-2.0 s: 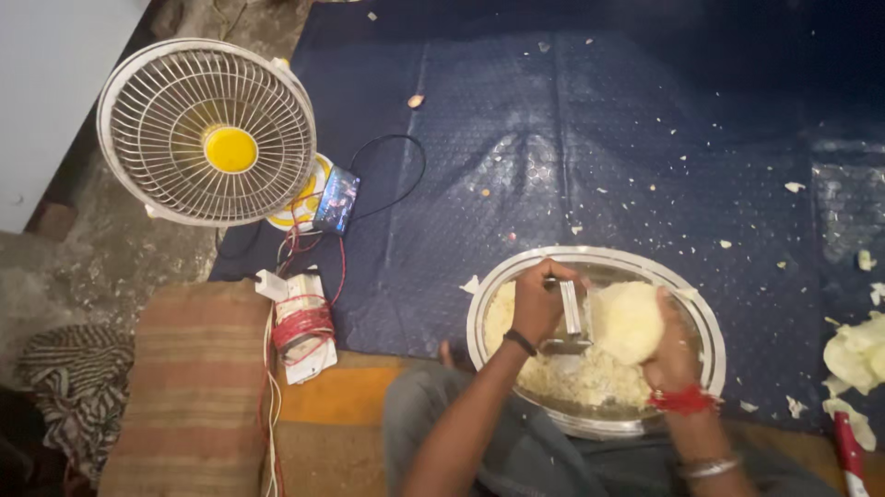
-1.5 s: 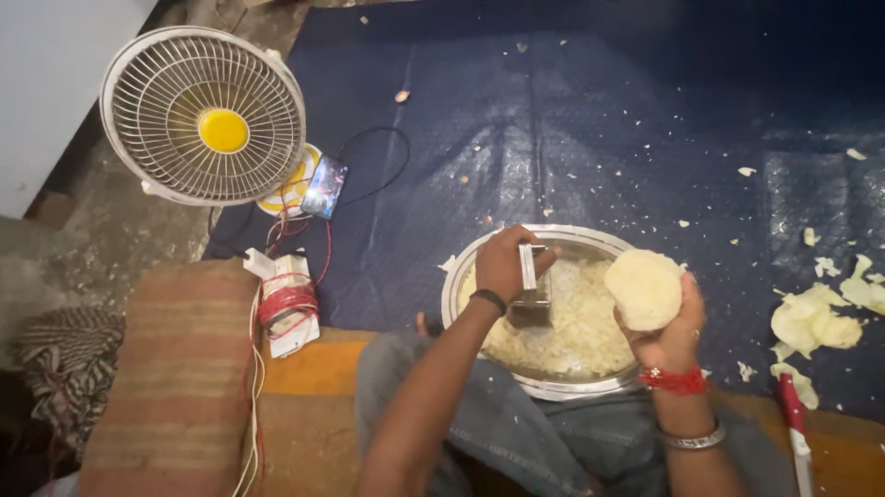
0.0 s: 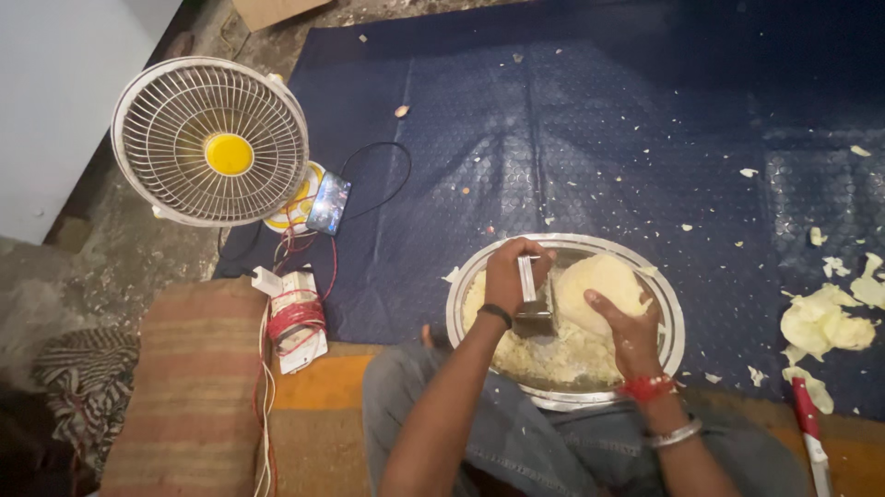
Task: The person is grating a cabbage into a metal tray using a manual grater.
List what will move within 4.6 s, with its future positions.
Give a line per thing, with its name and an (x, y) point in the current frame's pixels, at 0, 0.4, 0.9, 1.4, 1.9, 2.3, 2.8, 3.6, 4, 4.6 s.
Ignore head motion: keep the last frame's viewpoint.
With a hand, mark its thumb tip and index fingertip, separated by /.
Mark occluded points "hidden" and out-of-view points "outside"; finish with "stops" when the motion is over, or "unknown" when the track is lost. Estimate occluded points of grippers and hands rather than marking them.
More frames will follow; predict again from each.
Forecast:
left hand: (551, 256)/(540, 256) (552, 256)/(541, 256) (554, 252)/(541, 254) (555, 253)/(543, 259) (556, 256)/(538, 262) (556, 257)/(538, 258) (523, 269)/(505, 236) (518, 347)/(526, 312) (491, 322)/(497, 284) (539, 275)/(523, 248)

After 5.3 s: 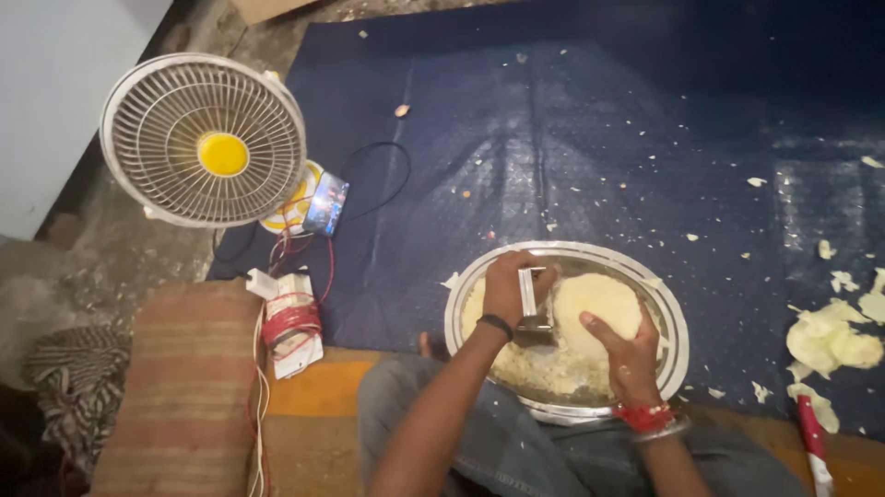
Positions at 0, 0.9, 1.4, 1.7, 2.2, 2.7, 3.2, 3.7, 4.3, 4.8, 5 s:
right hand: (583, 317)/(603, 286) (576, 300)/(604, 274) (576, 304)/(602, 279) (582, 308)/(602, 282) (579, 305)/(602, 279) (588, 314)/(602, 280) (580, 310)/(594, 282) (583, 312)/(598, 285) (582, 309)/(592, 284) (584, 311)/(596, 283) (590, 310)/(596, 288)

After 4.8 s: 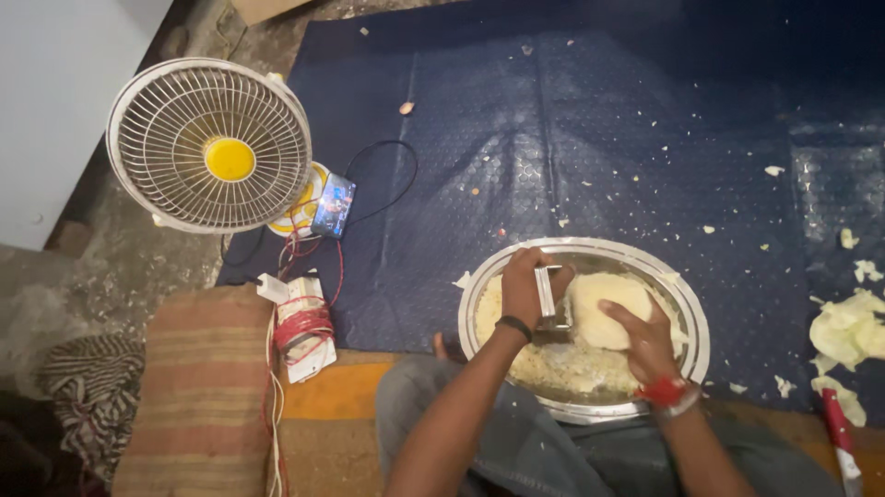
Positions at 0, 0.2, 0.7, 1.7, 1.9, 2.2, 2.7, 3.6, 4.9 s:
pale cabbage piece: (611, 309) (611, 309) (610, 303) (611, 305) (613, 304) (632, 293) (610, 304) (613, 303) (609, 295)
right hand: (604, 306)/(615, 278) (610, 305)/(616, 282) (602, 303)/(614, 273) (613, 298)/(625, 277) (627, 298)/(628, 276) (665, 309)/(647, 278) (620, 296)/(610, 284) (592, 296)/(618, 279) (601, 287)/(612, 270)

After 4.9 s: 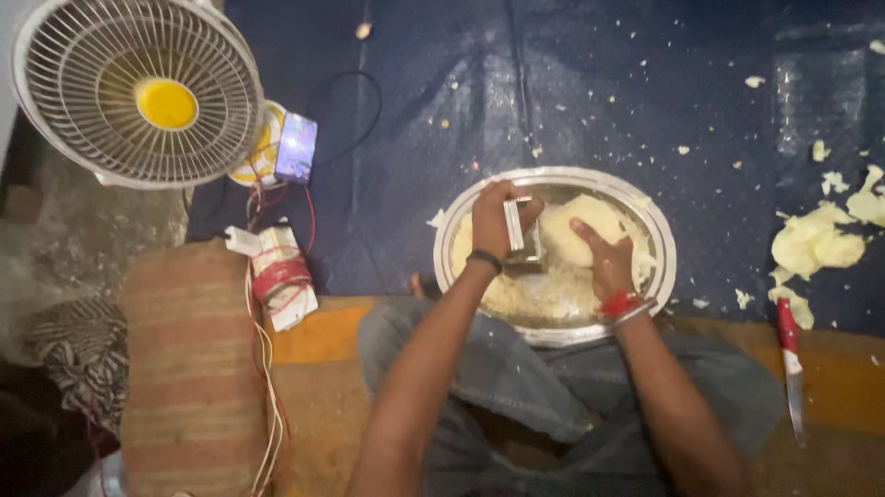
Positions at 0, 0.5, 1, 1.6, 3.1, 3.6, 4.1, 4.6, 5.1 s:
pale cabbage piece: (582, 231) (586, 229) (586, 221) (586, 212) (576, 221) (576, 226) (578, 221) (584, 232) (572, 227)
right hand: (573, 224)/(586, 204) (587, 223)/(585, 205) (576, 217)/(584, 197) (578, 212)/(582, 190) (561, 229)/(587, 194) (565, 236)/(593, 200) (570, 237)/(592, 200) (574, 265)/(580, 219) (557, 227)/(574, 200)

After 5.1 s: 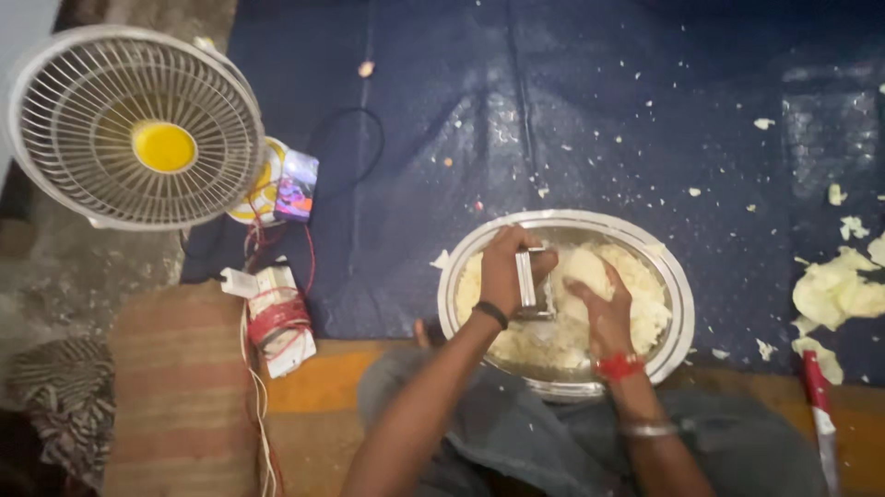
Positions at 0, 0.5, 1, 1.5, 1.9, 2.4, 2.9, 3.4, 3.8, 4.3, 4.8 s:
right hand: (571, 277)/(589, 247) (581, 292)/(602, 257) (569, 265)/(597, 239) (575, 287)/(607, 257) (581, 292)/(602, 257) (617, 272)/(613, 253) (588, 284)/(604, 253) (610, 273)/(616, 254) (597, 281)/(613, 260) (580, 268)/(604, 252) (571, 261)/(602, 246)

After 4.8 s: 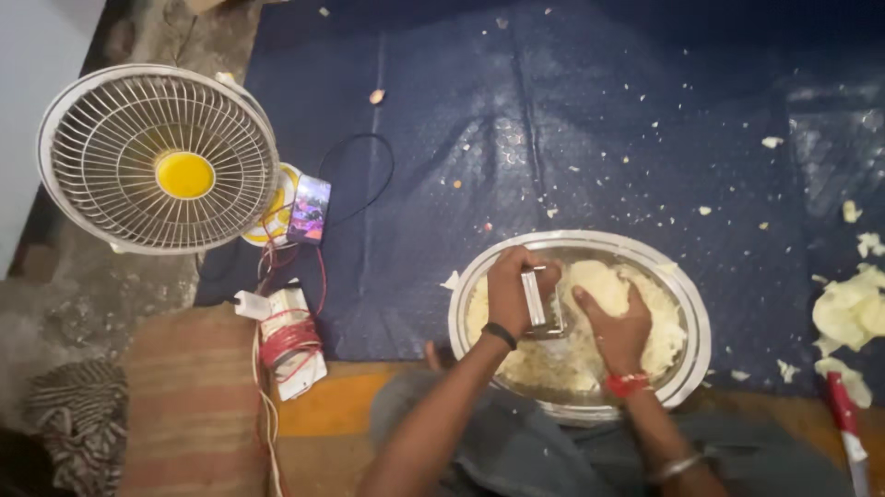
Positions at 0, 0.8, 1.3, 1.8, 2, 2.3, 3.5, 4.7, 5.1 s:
pale cabbage piece: (597, 293) (601, 295) (602, 305) (602, 293) (609, 298) (606, 304) (603, 299) (602, 292) (613, 303)
right hand: (579, 286)/(609, 272) (581, 301)/(612, 276) (584, 301)/(616, 274) (586, 285)/(614, 266) (589, 296)/(614, 272) (589, 302)/(620, 272) (586, 302)/(616, 282) (581, 314)/(603, 277) (607, 306)/(611, 282)

